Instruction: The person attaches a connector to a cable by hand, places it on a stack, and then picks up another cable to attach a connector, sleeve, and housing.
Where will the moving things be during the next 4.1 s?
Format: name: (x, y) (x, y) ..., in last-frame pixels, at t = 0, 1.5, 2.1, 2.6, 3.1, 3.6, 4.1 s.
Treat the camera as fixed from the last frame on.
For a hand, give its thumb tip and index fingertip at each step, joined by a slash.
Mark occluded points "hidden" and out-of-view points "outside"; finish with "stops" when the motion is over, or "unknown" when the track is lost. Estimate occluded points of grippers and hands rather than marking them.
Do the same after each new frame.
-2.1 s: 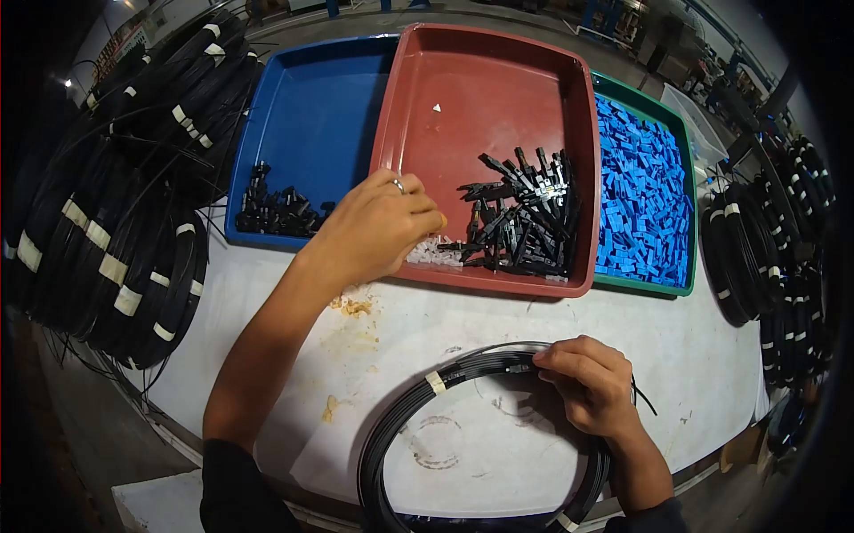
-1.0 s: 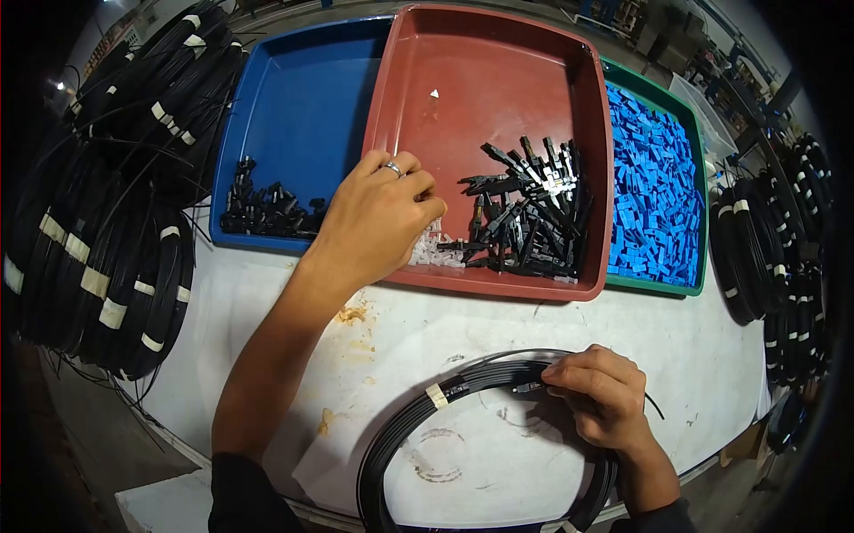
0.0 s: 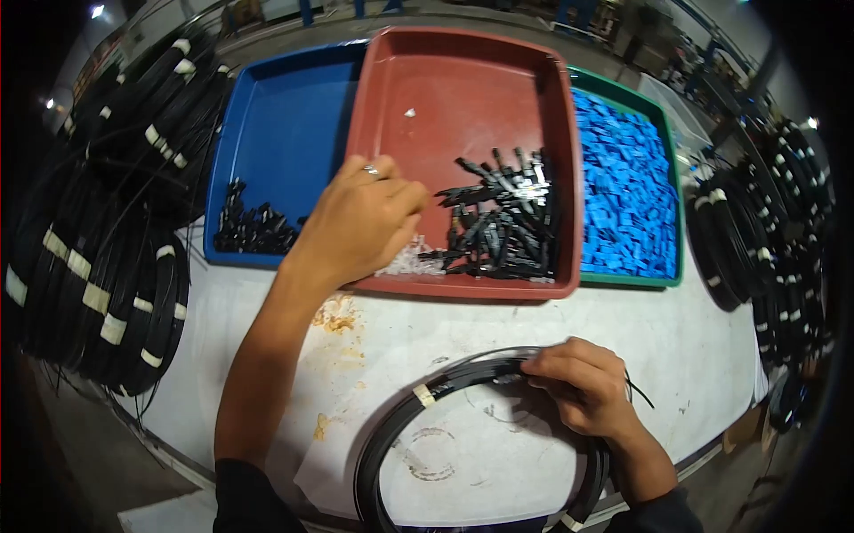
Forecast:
coiled black cable with connector: (370, 456) (383, 489) stops
left hand: (414, 222)/(415, 215) (502, 366)/(504, 350) (501, 365)/(505, 346) (507, 391)/(521, 357) (506, 422)/(518, 381) (506, 429)/(511, 385) (506, 420)/(512, 389)
right hand: (541, 381)/(528, 364) (551, 370)/(555, 357) (553, 367)/(552, 362) (547, 375)/(547, 364) (541, 388)/(538, 385) stops

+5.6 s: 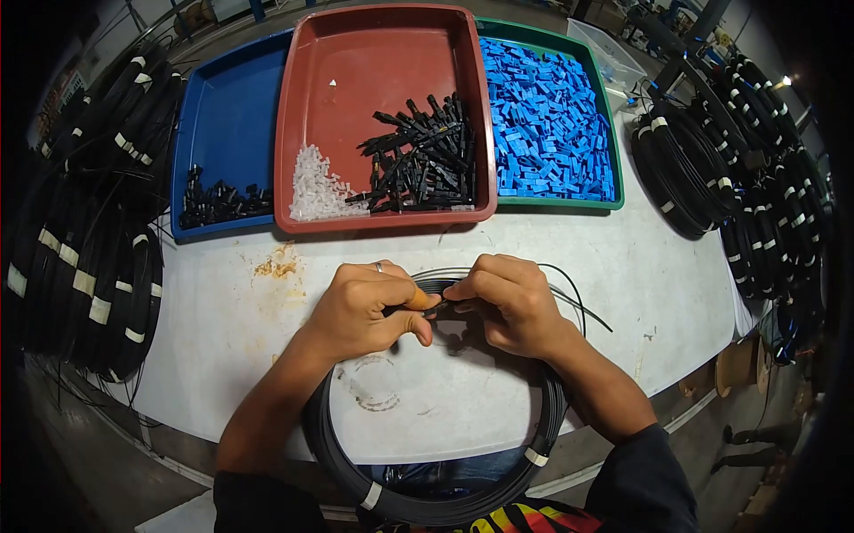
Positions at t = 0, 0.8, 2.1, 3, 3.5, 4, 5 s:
coiled black cable with connector: (316, 413) (320, 412) (393, 299) (334, 380) (311, 407) (314, 411) (318, 412)
blue connector housing: hidden hidden hidden (420, 194) (390, 280) (394, 285) (401, 295)
left hand: (429, 329)/(429, 302) (433, 332)/(422, 297) (579, 156)/(593, 150) (439, 201)/(432, 189) (411, 292)/(406, 283) (420, 307)/(416, 289) (420, 306)/(417, 285)
right hand: (471, 308)/(457, 295) (458, 308)/(450, 291) (445, 336)/(433, 311) (453, 309)/(446, 283) (460, 300)/(440, 283) (465, 316)/(441, 298) (461, 319)/(440, 299)

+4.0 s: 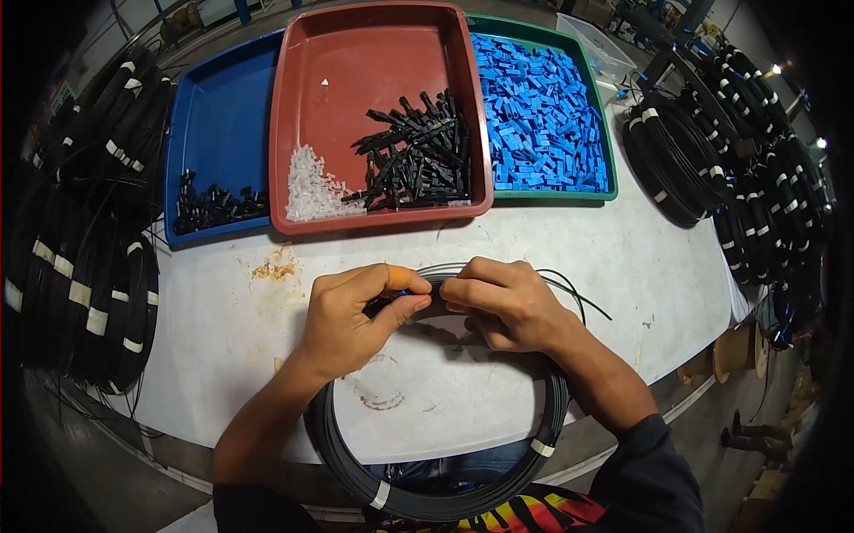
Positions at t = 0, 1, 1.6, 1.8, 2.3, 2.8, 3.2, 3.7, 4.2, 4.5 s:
blue connector housing: (395, 282) (403, 292) (395, 285) (392, 282) (401, 277) (398, 276) (408, 282) (414, 289) (412, 292) (415, 297)
left hand: (423, 303)/(418, 285) (423, 302)/(418, 282) (413, 295)/(394, 276) (407, 290)/(376, 273) (404, 292)/(385, 279) (398, 284)/(391, 267) (412, 294)/(400, 275) (419, 303)/(407, 281) (412, 303)/(407, 277) (419, 307)/(402, 270)
right hand: (467, 310)/(443, 294) (463, 313)/(442, 295) (472, 312)/(447, 284) (470, 302)/(451, 281) (465, 295)/(464, 288) (467, 284)/(468, 277) (468, 287)/(465, 279) (465, 292)/(463, 284) (459, 288)/(464, 274) (472, 295)/(468, 287)

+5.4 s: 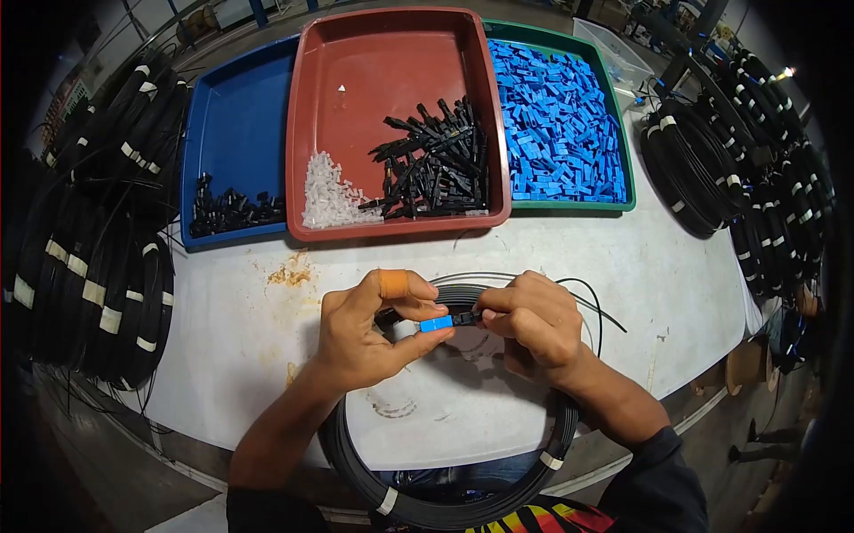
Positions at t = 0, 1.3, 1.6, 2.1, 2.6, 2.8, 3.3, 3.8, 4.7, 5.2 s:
blue connector housing: (436, 324) hidden (462, 325) hidden hidden hidden hidden hidden hidden hidden
left hand: (446, 333)/(425, 291) (447, 330)/(438, 320) (448, 333)/(447, 329) stops
right hand: (485, 319)/(499, 322) (472, 333)/(480, 318) (478, 338)/(476, 323) (478, 333)/(473, 316) (470, 325)/(470, 311) (474, 332)/(471, 317) (476, 332)/(470, 313) (471, 324)/(470, 310) (480, 326)/(471, 312) (484, 332)/(470, 317)

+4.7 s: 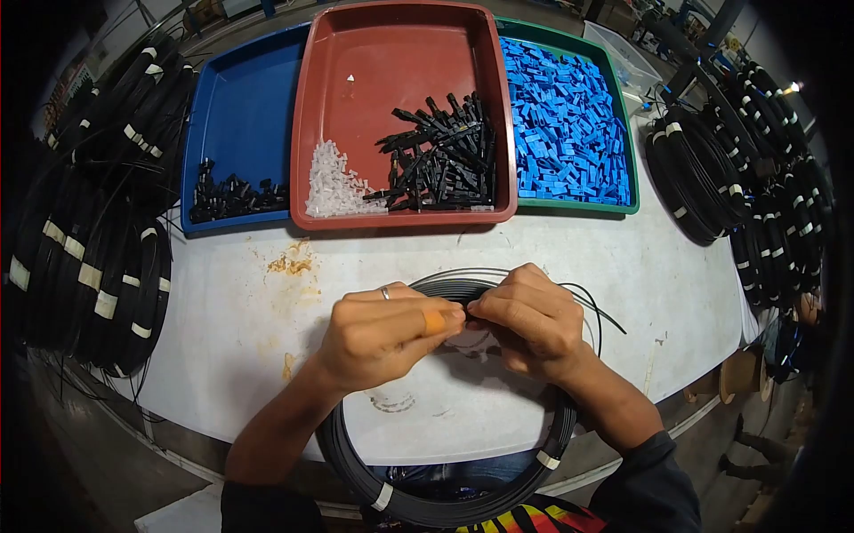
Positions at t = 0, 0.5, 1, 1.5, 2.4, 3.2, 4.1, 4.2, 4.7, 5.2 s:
left hand: (450, 328)/(456, 317) (453, 331)/(456, 322) (451, 331)/(455, 323) (453, 333)/(451, 322) (445, 335)/(446, 328) (455, 334)/(453, 326) (452, 330)/(450, 325) (454, 335)/(450, 325) (455, 335)/(445, 326) (451, 333)/(436, 338)
right hand: (484, 322)/(477, 307) (488, 328)/(475, 311) (478, 326)/(479, 316) (483, 336)/(480, 313) (479, 336)/(472, 321) (491, 332)/(480, 318) (481, 325)/(483, 316) (481, 331)/(487, 322) (475, 334)/(487, 322) (479, 332)/(480, 320)

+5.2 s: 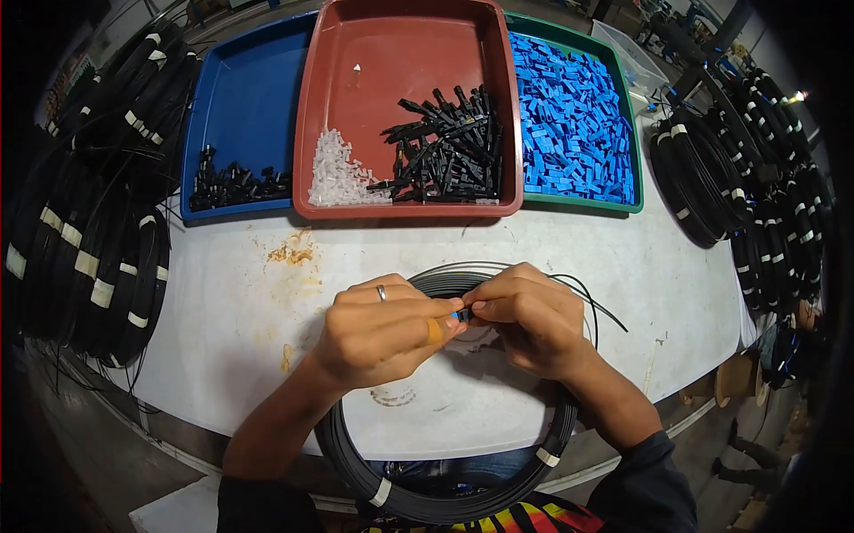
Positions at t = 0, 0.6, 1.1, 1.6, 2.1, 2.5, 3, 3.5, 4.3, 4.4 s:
blue connector housing: (455, 316) (455, 314) (457, 317) (459, 319) (461, 321) (458, 314) hidden hidden (443, 330) (452, 332)
left hand: (455, 326)/(441, 331) (456, 329)/(441, 330) (453, 332)/(438, 337) (460, 331)/(441, 331) (458, 331)/(445, 335) (450, 322)/(436, 332) (459, 330)/(441, 329) (449, 335)/(431, 349) (456, 327)/(454, 259) (456, 329)/(468, 280)
right hand: (484, 326)/(486, 314) (490, 325)/(486, 313) (478, 335)/(483, 323) (483, 324)/(491, 314) (495, 331)/(489, 323) (484, 319)/(486, 311) (487, 329)/(487, 316) (496, 334)/(490, 327) (479, 320)/(501, 280) (477, 322)/(497, 275)

